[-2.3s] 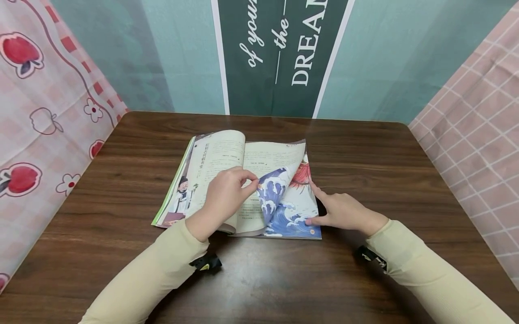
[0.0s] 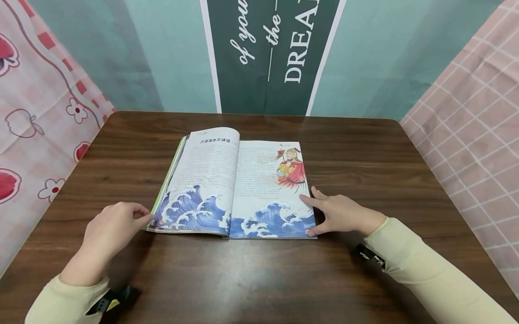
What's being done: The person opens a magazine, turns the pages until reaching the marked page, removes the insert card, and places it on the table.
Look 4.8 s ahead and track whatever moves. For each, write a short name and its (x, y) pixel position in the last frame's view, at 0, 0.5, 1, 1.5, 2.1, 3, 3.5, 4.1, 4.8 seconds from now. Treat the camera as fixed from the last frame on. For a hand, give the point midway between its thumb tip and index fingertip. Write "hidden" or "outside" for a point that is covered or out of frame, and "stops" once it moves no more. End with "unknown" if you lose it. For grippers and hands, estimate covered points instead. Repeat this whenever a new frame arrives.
left hand: (155, 220) (192, 206) (242, 203) (283, 201) (311, 205) (272, 188) (222, 182) (178, 200) (174, 219)
right hand: (310, 217) (310, 218) (314, 205) (311, 204) (310, 203) (312, 202) (311, 212) (307, 219) (310, 218)

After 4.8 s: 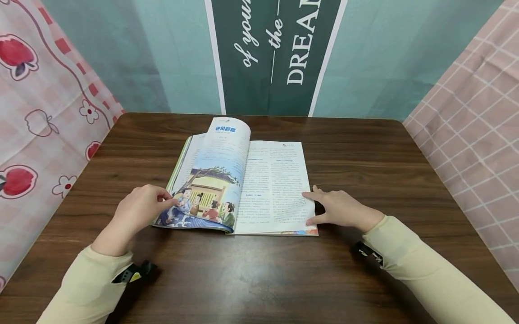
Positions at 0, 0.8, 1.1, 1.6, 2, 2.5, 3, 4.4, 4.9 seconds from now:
left hand: (177, 205) (177, 202) (204, 188) (281, 191) (303, 195) (304, 193) (274, 186) (172, 212) (177, 202)
right hand: (312, 210) (314, 199) (310, 200) (309, 201) (309, 200) (310, 202) (313, 193) (308, 214) (314, 203)

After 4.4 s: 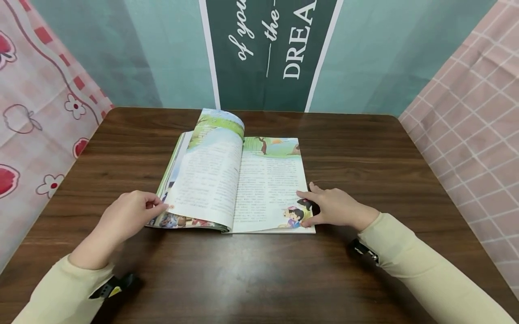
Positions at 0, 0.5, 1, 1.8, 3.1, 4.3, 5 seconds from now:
left hand: (165, 212) (170, 202) (221, 200) (309, 196) (183, 192) (159, 218) (237, 192)
right hand: (305, 212) (311, 201) (310, 203) (309, 201) (309, 213) (312, 199) (311, 196)

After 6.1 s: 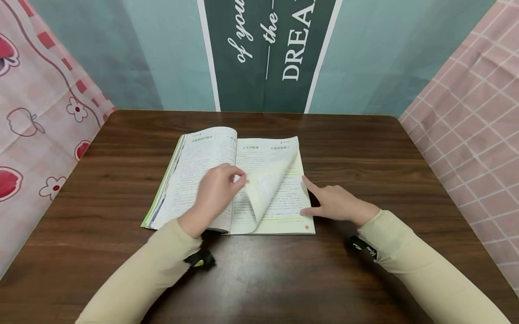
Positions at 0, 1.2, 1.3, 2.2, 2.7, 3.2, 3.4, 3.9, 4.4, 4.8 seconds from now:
left hand: (249, 177) (153, 222) (152, 224) (212, 197) (290, 192) (303, 193) (295, 186) (236, 175) (168, 190) (154, 207)
right hand: (308, 195) (305, 209) (304, 207) (307, 197) (303, 198) (303, 196) (305, 189) (306, 203) (306, 210) (307, 212)

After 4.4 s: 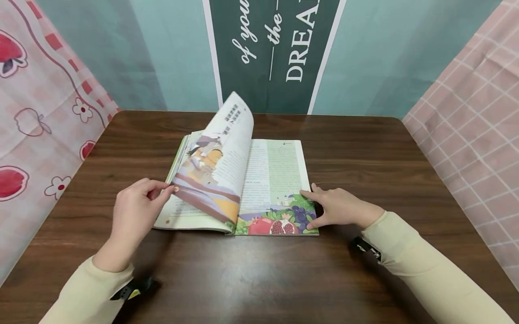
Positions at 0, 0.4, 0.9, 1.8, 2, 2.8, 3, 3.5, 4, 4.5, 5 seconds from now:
left hand: (174, 190) (159, 207) (164, 206) (252, 191) (274, 192) (303, 193) (293, 186) (241, 172) (196, 182) (179, 198) (172, 209)
right hand: (309, 211) (310, 213) (309, 213) (310, 197) (311, 198) (308, 195) (310, 188) (310, 198) (312, 210) stops

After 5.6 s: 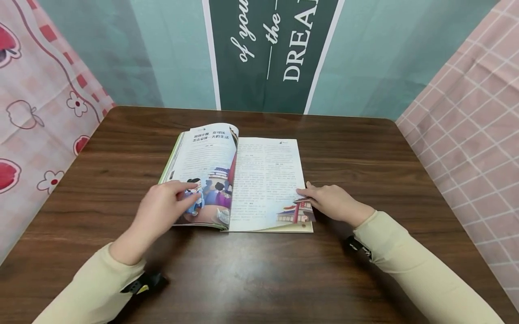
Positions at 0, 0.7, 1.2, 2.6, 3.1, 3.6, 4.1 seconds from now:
left hand: (201, 193) (284, 188) (299, 188) (160, 205) (159, 213) (212, 191) (270, 193)
right hand: (309, 198) (306, 196) (304, 193) (307, 211) (308, 202) (309, 197) (309, 197)

